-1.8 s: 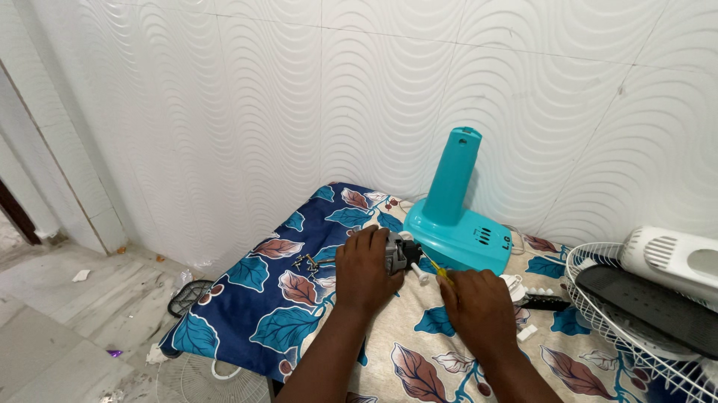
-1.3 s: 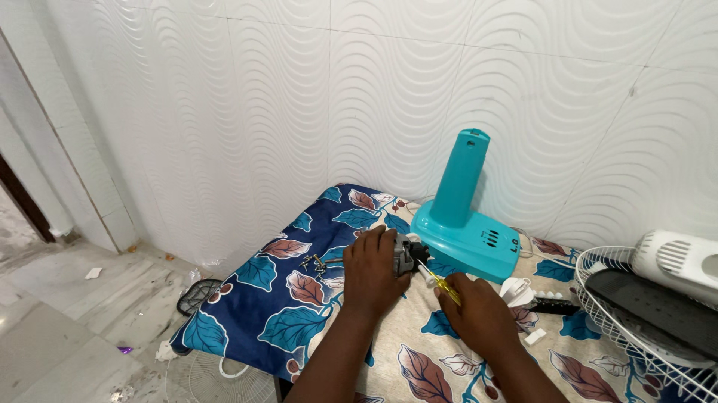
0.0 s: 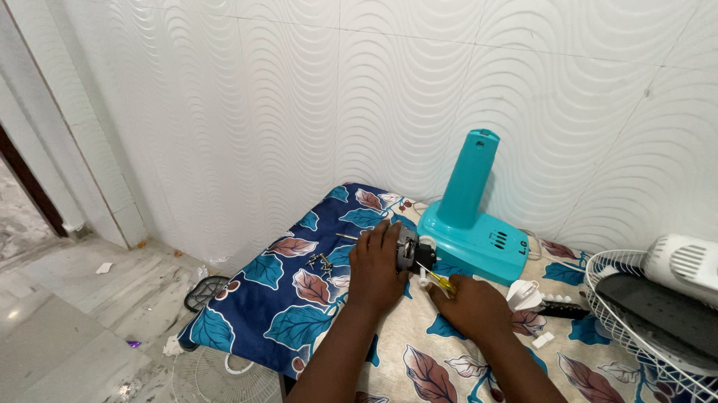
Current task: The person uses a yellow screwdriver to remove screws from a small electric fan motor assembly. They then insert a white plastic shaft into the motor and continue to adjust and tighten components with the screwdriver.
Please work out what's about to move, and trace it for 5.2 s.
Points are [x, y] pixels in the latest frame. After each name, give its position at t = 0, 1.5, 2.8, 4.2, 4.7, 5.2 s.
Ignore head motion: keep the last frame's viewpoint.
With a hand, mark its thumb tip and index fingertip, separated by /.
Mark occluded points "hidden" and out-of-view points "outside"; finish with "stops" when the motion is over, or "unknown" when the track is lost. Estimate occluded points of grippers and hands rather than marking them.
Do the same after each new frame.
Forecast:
yellow screwdriver: [440, 281] [436, 278] [438, 280] [439, 277] [444, 268] [449, 262]
left hand: [411, 275]/[398, 222] [321, 260]/[316, 263] [331, 260]/[328, 255] [406, 280]/[401, 274] stops
right hand: [429, 288]/[451, 294] [432, 285]/[448, 292] [433, 285]/[447, 291] [436, 283]/[448, 290] [441, 273]/[448, 268] [444, 266]/[448, 263]

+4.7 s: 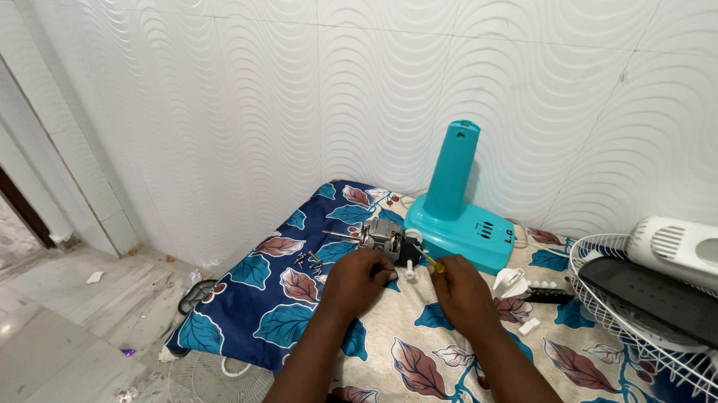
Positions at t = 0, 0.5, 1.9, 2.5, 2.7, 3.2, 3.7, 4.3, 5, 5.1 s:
yellow screwdriver: [432, 262] [438, 256] [413, 256] [436, 254] [441, 257] [435, 257] [433, 259] [440, 254] stops
left hand: [395, 276]/[387, 270] [395, 276]/[388, 270] [392, 272]/[387, 267] [385, 265]/[388, 257] [388, 269]/[393, 257] [394, 272]/[402, 263] [391, 278]/[402, 267] [395, 275]/[409, 259] [401, 276]/[372, 215] [400, 275]/[371, 215]
right hand: [429, 267]/[436, 262] [432, 260]/[437, 257] [389, 273]/[415, 232] [411, 262]/[422, 245] [414, 255]/[418, 250] [412, 251]/[416, 251] [408, 253]/[416, 250] [417, 247]/[418, 252] stops

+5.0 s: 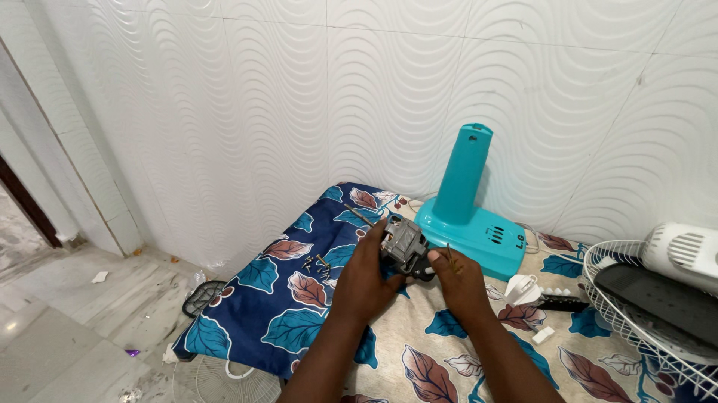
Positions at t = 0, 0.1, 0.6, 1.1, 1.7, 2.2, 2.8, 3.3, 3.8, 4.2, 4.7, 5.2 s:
grey electric fan motor: [404, 244] [404, 244] [401, 242] [390, 239] [387, 241] [379, 237] [373, 236] [373, 237] [373, 236] [373, 237] [377, 243] [374, 245]
yellow screwdriver: [452, 261] [452, 261] [453, 262] [463, 258] [463, 247] [459, 251] [437, 264] [434, 263] [434, 262] [433, 260] [432, 265] [422, 268]
left hand: [412, 281]/[383, 218] [411, 280]/[382, 218] [403, 272]/[379, 219] [396, 267]/[365, 220] [391, 270]/[359, 220] [389, 259]/[349, 221] [385, 261]/[342, 224] [387, 260]/[340, 224] [386, 260]/[342, 224] [388, 263]/[344, 226] [386, 266]/[348, 227] [388, 268]/[346, 233]
right hand: [431, 254]/[425, 259] [433, 254]/[426, 259] [436, 246]/[429, 253] [470, 245]/[451, 235] [441, 256]/[464, 230] [445, 250]/[451, 241] [418, 264]/[428, 258] [417, 265]/[426, 256] [417, 264]/[424, 257] [414, 261]/[427, 264] [410, 263]/[423, 273] [404, 271]/[417, 269]

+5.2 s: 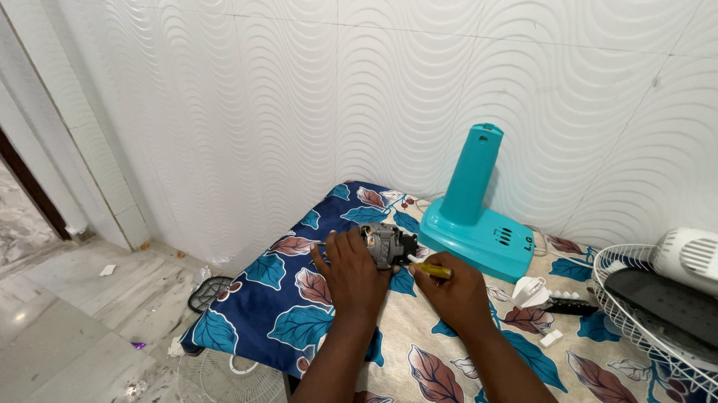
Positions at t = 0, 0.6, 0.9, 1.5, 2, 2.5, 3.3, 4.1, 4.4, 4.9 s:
left hand: [396, 268]/[355, 232] [399, 268]/[356, 232] [400, 269]/[355, 234] [400, 268]/[356, 235] [395, 265]/[356, 239] [396, 266]/[358, 243] [393, 267]/[358, 243] [398, 272]/[357, 242] [398, 275]/[355, 244] [383, 282]/[357, 249]
right hand: [412, 272]/[426, 269] [415, 274]/[424, 267] [415, 273]/[426, 270] [414, 272]/[431, 280] [422, 269]/[435, 265] [423, 271]/[434, 264] [420, 270]/[436, 269] [421, 272]/[436, 281] [423, 279]/[432, 276] [424, 283]/[434, 272]

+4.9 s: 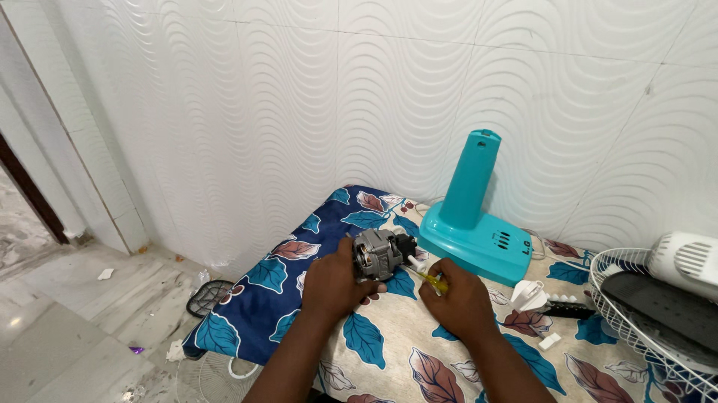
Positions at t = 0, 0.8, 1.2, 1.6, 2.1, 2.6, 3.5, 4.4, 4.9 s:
right hand: [423, 286]/[433, 275] [425, 272]/[431, 266] [424, 274]/[432, 267] [425, 279]/[432, 266] [421, 271]/[428, 269] [423, 273]/[430, 270] stops

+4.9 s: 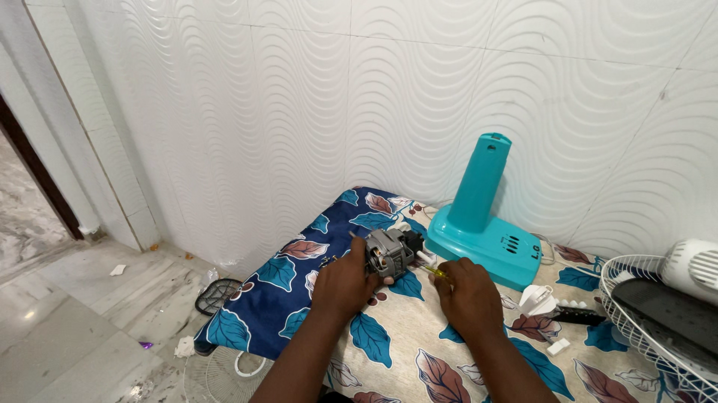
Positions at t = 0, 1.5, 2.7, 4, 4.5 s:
grey electric fan motor: [389, 253] [387, 252] [377, 244] [379, 246] [381, 237]
left hand: [386, 278]/[362, 249] [390, 277]/[360, 251] [364, 266]/[351, 246] [368, 263]/[356, 260] [366, 255]/[359, 253]

